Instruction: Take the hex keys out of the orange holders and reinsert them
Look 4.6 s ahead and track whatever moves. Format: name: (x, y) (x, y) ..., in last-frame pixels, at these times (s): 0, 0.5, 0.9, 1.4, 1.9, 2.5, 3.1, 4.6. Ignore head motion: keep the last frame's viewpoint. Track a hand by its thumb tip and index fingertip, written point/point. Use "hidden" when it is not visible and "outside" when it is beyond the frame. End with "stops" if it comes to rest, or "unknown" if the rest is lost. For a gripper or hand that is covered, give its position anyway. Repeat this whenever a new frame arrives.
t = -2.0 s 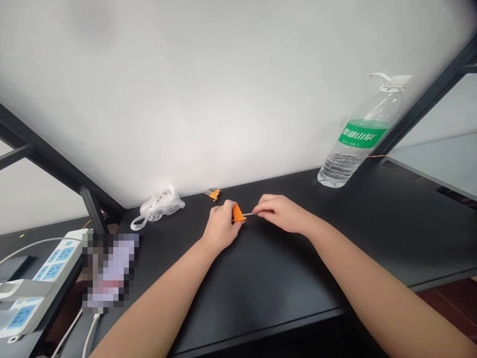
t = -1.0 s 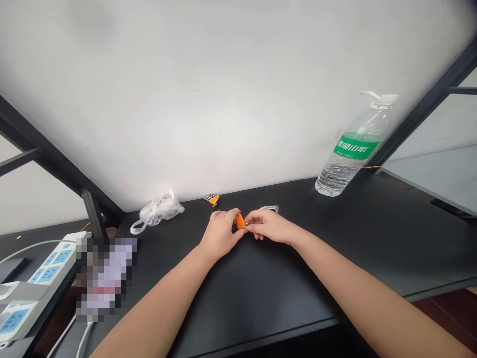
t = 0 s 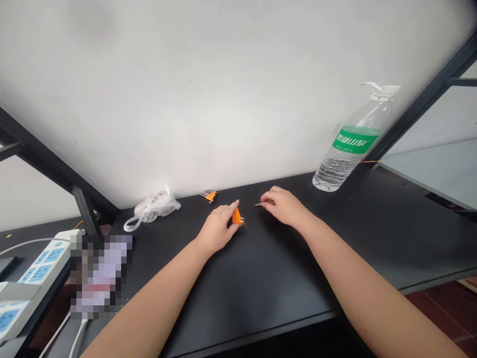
silver hex key: (260, 205) (257, 213) (246, 213) (245, 221) hidden hidden hidden hidden
silver hex key: hidden hidden hidden hidden (265, 203) (264, 204) (247, 214) (247, 223)
left hand: (238, 224)/(240, 203) (235, 220)/(235, 199) (237, 221)/(237, 203) (243, 227)/(243, 212) (241, 226)/(239, 209) (241, 225)/(239, 208) (241, 226)/(239, 208) (245, 231)/(247, 217)
right hand: (262, 205)/(261, 207) (267, 216)/(267, 217) (253, 218)/(251, 220) (248, 219)/(245, 223) (274, 205)/(271, 206) (274, 207)/(271, 208) (257, 213)/(258, 216) (250, 221)/(244, 222)

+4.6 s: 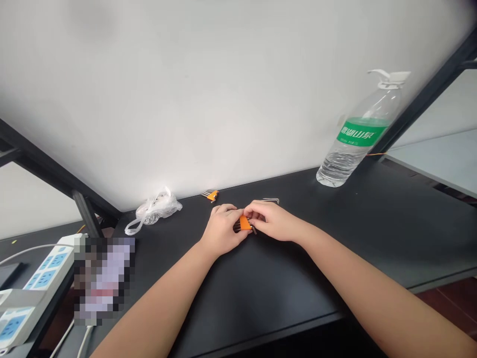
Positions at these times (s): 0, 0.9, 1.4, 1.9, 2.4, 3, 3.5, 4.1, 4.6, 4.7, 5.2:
silver hex key: hidden (259, 209) (259, 216) (250, 210) (250, 211) (251, 217) hidden hidden hidden hidden hidden
left hand: (249, 231)/(250, 216) (243, 225)/(242, 206) (243, 225)/(243, 206) (245, 226)/(244, 207) (246, 227)/(245, 208) (250, 229)/(252, 213) (247, 228)/(247, 208) stops
right hand: (254, 220)/(248, 221) (270, 210)/(268, 213) (271, 218)/(269, 218) (261, 208)/(258, 213) (260, 208)/(255, 214) (251, 215)/(249, 215) (269, 213)/(268, 216) (273, 216)/(273, 219) (266, 216)/(265, 218) (264, 216)/(263, 219) (262, 214)/(258, 219)

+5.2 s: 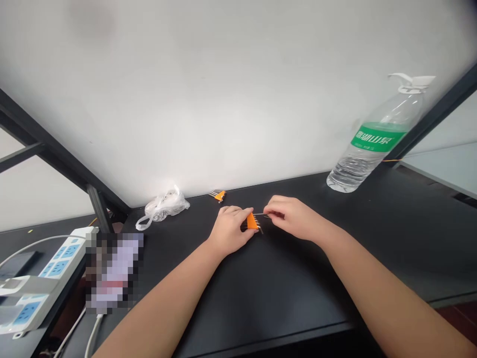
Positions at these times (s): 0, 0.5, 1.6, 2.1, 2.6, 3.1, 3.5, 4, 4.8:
orange hex key holder: (252, 222) (252, 223) (253, 220) (253, 221) (258, 224) (253, 221) (260, 214) (284, 199) (283, 201)
orange hex key holder: (220, 196) (220, 196) (220, 196) (220, 196) (220, 196) (220, 196) (224, 199) (229, 203) (245, 220)
left hand: (256, 231)/(256, 211) (256, 232)/(258, 212) (257, 229)/(257, 210) (256, 228)/(258, 210) (262, 233)/(261, 214) (258, 229)/(258, 212) (245, 217)/(234, 192) (233, 217)/(233, 210) (246, 227)/(246, 217)
right hand: (272, 216)/(267, 221) (266, 216)/(262, 218) (275, 221)/(273, 222) (275, 218)/(272, 220) (263, 217)/(264, 214) (258, 212)/(258, 222) (260, 215)/(266, 221) (287, 201)/(284, 199) (254, 220)/(249, 222)

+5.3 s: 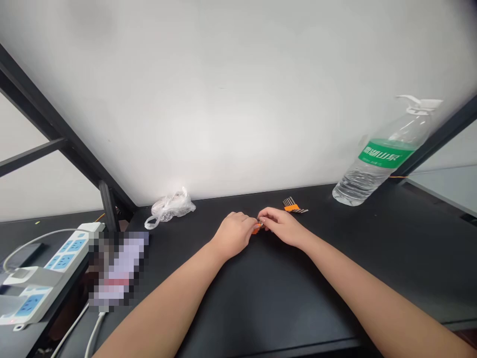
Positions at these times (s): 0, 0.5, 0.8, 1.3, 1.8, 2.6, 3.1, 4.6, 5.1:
orange hex key holder: (256, 228) (253, 230) (255, 226) (254, 228) (251, 230) (238, 225) stops
left hand: (256, 226)/(256, 230) (253, 220)/(257, 223) (264, 238)/(260, 218) (262, 238)/(258, 226) (260, 241)/(255, 232) (246, 234)/(237, 231) (243, 237)/(234, 229) stops
right hand: (261, 219)/(258, 222) (257, 226)/(259, 233) (260, 220)/(264, 229) (258, 228)/(262, 234) (258, 228)/(263, 235) (268, 219)/(278, 230) (270, 228)/(269, 223) (264, 232)/(276, 242) (270, 229)/(269, 222)

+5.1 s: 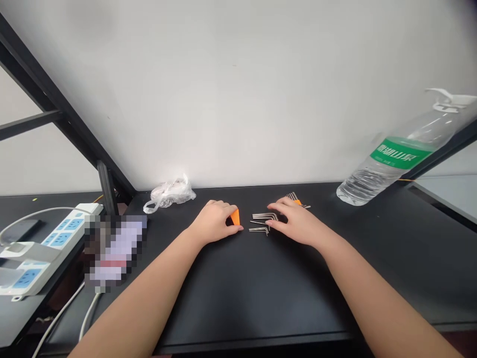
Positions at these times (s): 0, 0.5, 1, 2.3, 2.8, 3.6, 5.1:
orange hex key holder: (236, 217) (236, 217) (240, 219) (246, 221) (243, 218) (242, 215) (249, 226)
bunch of long silver hex keys: (264, 216) (256, 225) (257, 223) hidden hidden hidden hidden
silver hex key: hidden hidden hidden hidden hidden (266, 219) (253, 219)
left hand: (242, 229)/(235, 220) (244, 229)/(236, 220) (247, 230)/(242, 219) (253, 235)/(251, 218) (247, 228)/(247, 215) (247, 225)/(248, 208) (253, 234)/(253, 224)
right hand: (270, 222)/(269, 215) (266, 232)/(262, 230) (270, 224)/(267, 225) (268, 215)/(259, 217) (270, 222)/(267, 222) (279, 226)/(280, 227) (259, 222)/(254, 223)

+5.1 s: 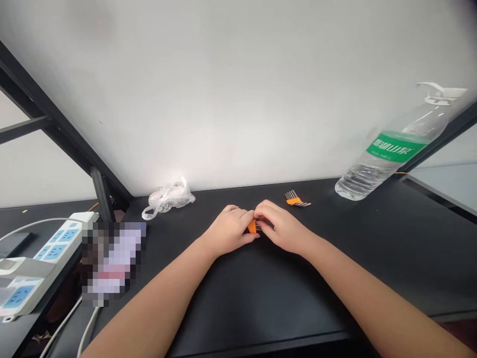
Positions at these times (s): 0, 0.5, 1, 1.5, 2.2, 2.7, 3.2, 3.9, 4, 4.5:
orange hex key holder: (252, 227) (242, 216) (244, 217) (245, 217) (252, 226) (245, 216) (245, 218) (245, 218) (246, 219) (249, 221)
silver hex key: hidden hidden (271, 221) (257, 216) hidden hidden hidden hidden hidden hidden
silver hex key: hidden hidden hidden hidden hidden hidden (270, 224) (257, 219) stops
left hand: (257, 235)/(256, 225) (248, 225)/(248, 208) (249, 226)/(250, 207) (251, 228)/(250, 209) (258, 234)/(259, 220) (250, 226)/(251, 208) (252, 228)/(251, 209) (252, 228)/(252, 210) (252, 229)/(252, 210) (256, 232)/(255, 213)
right hand: (262, 222)/(257, 224) (275, 223)/(274, 228) (285, 229)/(285, 229) (273, 220)/(265, 222) (265, 225)/(259, 231) (274, 228)/(273, 233) (282, 232)/(283, 233) (273, 224)/(272, 228) (272, 223)/(272, 228) (267, 221)/(261, 229)

